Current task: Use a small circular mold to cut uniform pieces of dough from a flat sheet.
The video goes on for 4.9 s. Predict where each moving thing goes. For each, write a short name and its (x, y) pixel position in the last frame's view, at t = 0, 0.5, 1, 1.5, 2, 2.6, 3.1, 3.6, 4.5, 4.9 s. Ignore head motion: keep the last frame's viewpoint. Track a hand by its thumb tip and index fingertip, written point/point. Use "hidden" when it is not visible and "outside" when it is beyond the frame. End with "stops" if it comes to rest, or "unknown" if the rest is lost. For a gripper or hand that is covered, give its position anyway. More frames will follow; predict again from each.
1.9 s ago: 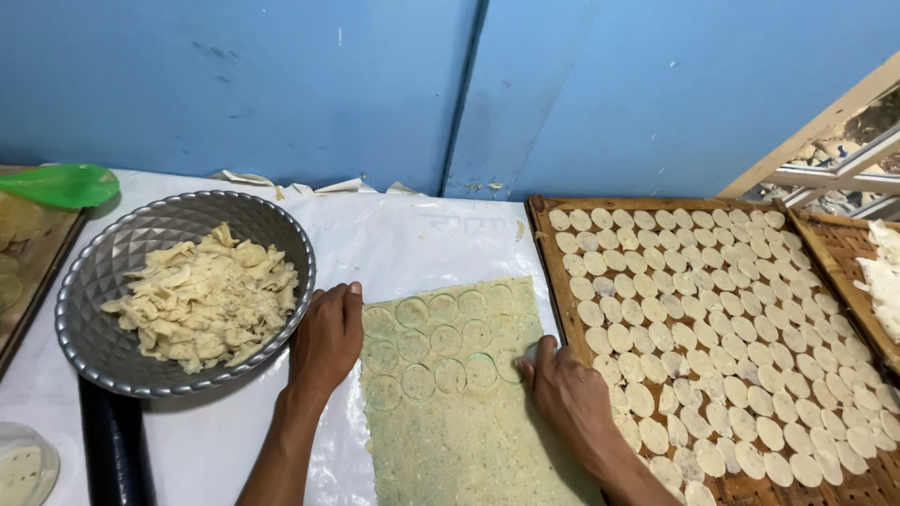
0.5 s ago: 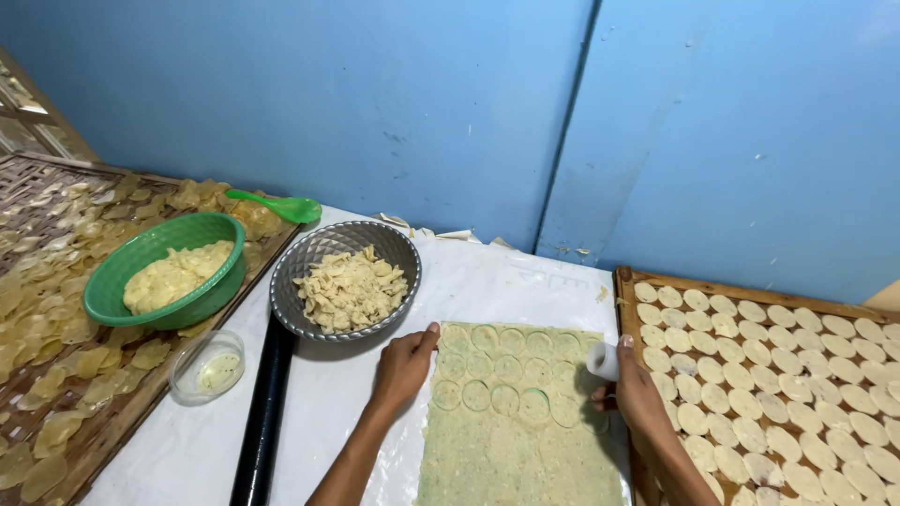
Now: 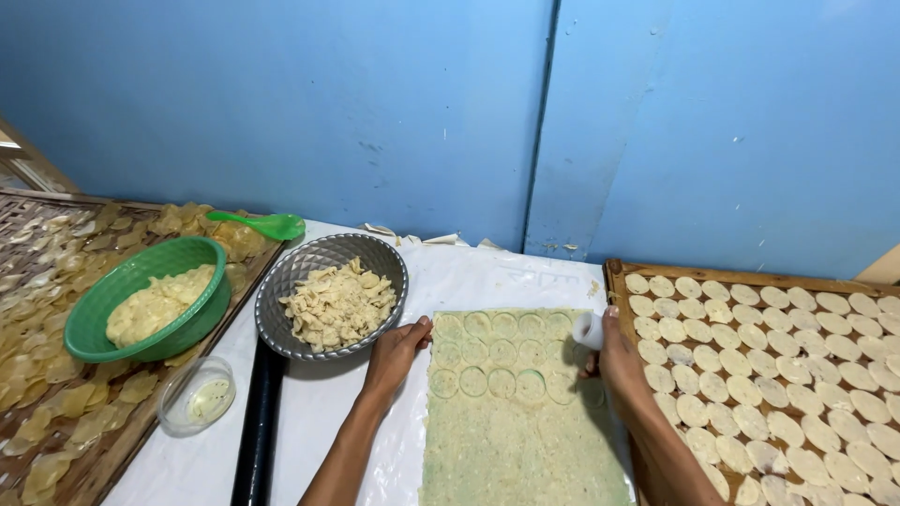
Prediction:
small white circular mold: (588, 330) (584, 307) (505, 388) (445, 408) (443, 409) (480, 402) (476, 409) (470, 403) (508, 411) (500, 406)
flat dough sheet on green board: (520, 410) (513, 399) (497, 404) stops
left hand: (428, 318)/(427, 345) (424, 322)/(424, 314) (418, 333)/(429, 316) (419, 336)/(429, 313) (420, 342)/(432, 312) stops
right hand: (611, 312)/(578, 336) (604, 280)/(585, 311) (491, 391)/(514, 385) (431, 422)/(458, 406) (429, 420)/(455, 407) (467, 408)/(490, 398) (466, 423)/(487, 402) (456, 414)/(480, 403) (498, 419)/(516, 402) (487, 416)/(508, 406)

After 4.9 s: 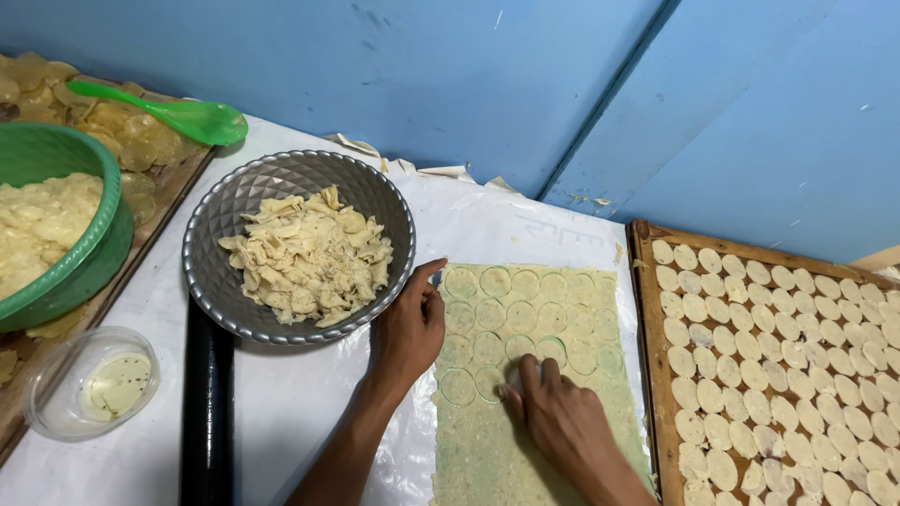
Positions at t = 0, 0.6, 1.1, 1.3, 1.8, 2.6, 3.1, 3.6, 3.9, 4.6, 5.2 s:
small white circular mold: (515, 377) (521, 381) (559, 388) (546, 390) (522, 382) (576, 381) (554, 385) (550, 378) (549, 381) (598, 399) (582, 389)
right hand: (502, 388)/(522, 376) (505, 391)/(519, 376) (550, 398)/(564, 378) (539, 403)/(551, 378) (509, 392)/(526, 379) (573, 389)/(583, 374) (545, 393)/(557, 375) (540, 388)/(561, 377) (536, 389)/(557, 384) (590, 410)/(603, 387) (571, 401)/(590, 389)

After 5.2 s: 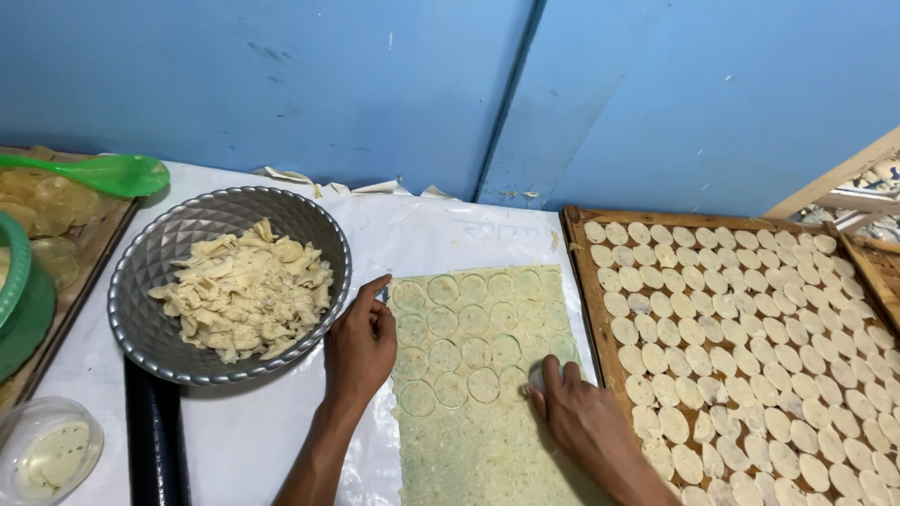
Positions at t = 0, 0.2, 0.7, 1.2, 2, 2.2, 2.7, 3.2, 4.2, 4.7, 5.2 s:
small white circular mold: (539, 377) (538, 373) (544, 380) (596, 356) (553, 295) (539, 292) (557, 379) (542, 375) (552, 297) (553, 270) (569, 368)
flat dough sheet on green board: (489, 391) (489, 391) (489, 391) (489, 391) (493, 391) (469, 386) (464, 387) (464, 387) (467, 381) (480, 377) (478, 381)
left hand: (380, 318)/(389, 280) (382, 316)/(390, 279) (386, 316)/(391, 279) (386, 317)/(391, 278) (393, 325)/(392, 300) (382, 322)/(369, 283) (378, 313)/(369, 278) (378, 314)/(368, 278) (379, 315)/(372, 280) stops
right hand: (530, 390)/(547, 376) (528, 383)/(551, 372) (530, 387)/(553, 378) (594, 354)/(603, 351) (549, 278)/(557, 299) (541, 275)/(543, 298) (552, 391)/(565, 375) (531, 389)/(556, 372) (557, 288)/(554, 306) (576, 257)/(561, 274) (562, 379)/(576, 356)

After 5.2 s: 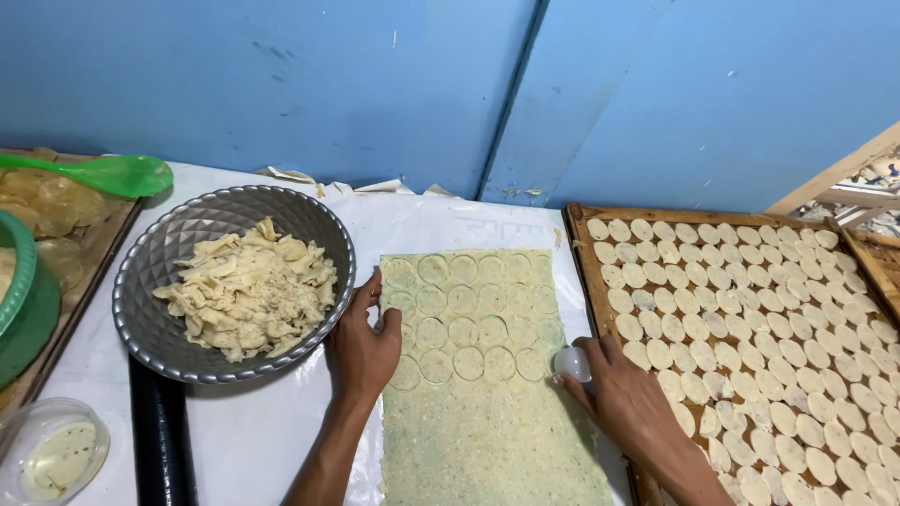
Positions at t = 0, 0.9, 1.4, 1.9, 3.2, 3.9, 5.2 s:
small white circular mold: (571, 365) (563, 358) (552, 273) (506, 318) (412, 403) (436, 412) (483, 404)
right hand: (565, 376)/(578, 353) (556, 362)/(578, 365) (556, 253)/(554, 280) (498, 327)/(507, 310) (403, 418)/(427, 392) (425, 425)/(448, 404) (474, 422)/(487, 390)

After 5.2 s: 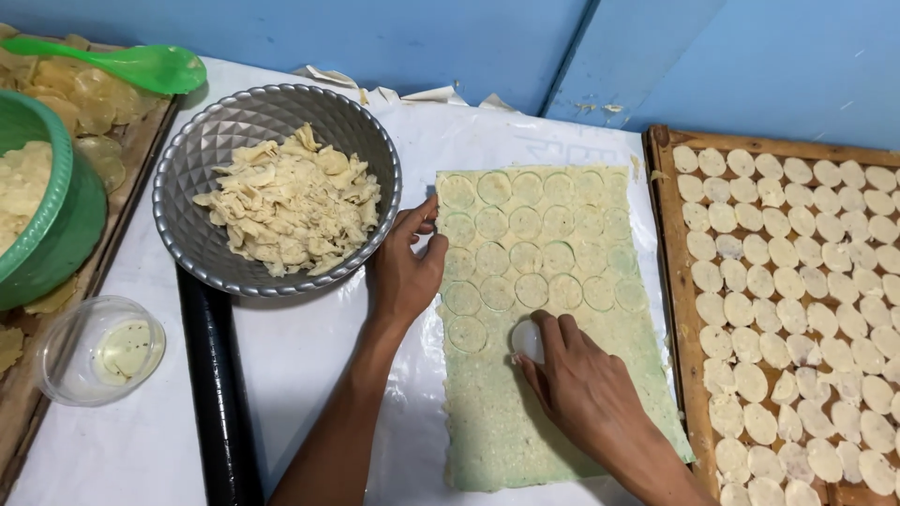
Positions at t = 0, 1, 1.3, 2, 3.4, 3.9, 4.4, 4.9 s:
small white circular mold: (529, 340) (494, 326) (495, 323) (541, 328) (532, 320) (529, 322) (576, 323) (578, 326)
right hand: (518, 358)/(534, 326) (483, 341)/(509, 320) (483, 339)/(509, 314) (529, 337)/(548, 309) (520, 330)/(543, 320) (518, 332)/(541, 317) (568, 327)/(585, 316) (569, 335)/(589, 313)

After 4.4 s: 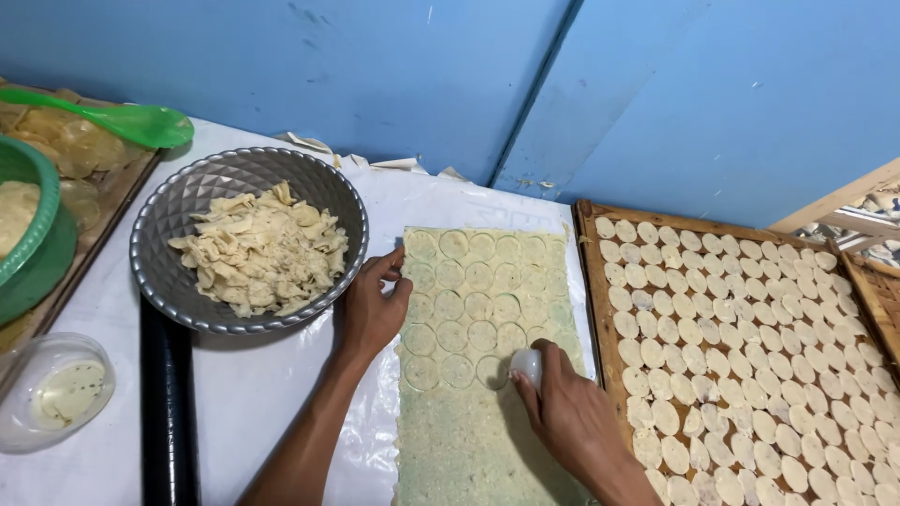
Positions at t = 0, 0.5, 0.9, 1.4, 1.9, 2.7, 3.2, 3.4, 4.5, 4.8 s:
small white circular mold: (526, 368) (528, 372) (518, 365) (512, 366) (573, 324) (562, 307) (497, 404) (542, 382) (549, 364) (546, 367)
round cut dough piece: hidden hidden hidden hidden hidden (554, 306) (511, 369) (489, 399) stops
right hand: (519, 371)/(534, 362) (520, 381)/(537, 360) (505, 368)/(530, 367) (503, 375)/(517, 364) (567, 318)/(574, 320) (587, 281)/(544, 316) (486, 412)/(500, 392) (546, 383)/(547, 366) (541, 372)/(560, 364) (538, 376)/(556, 371)

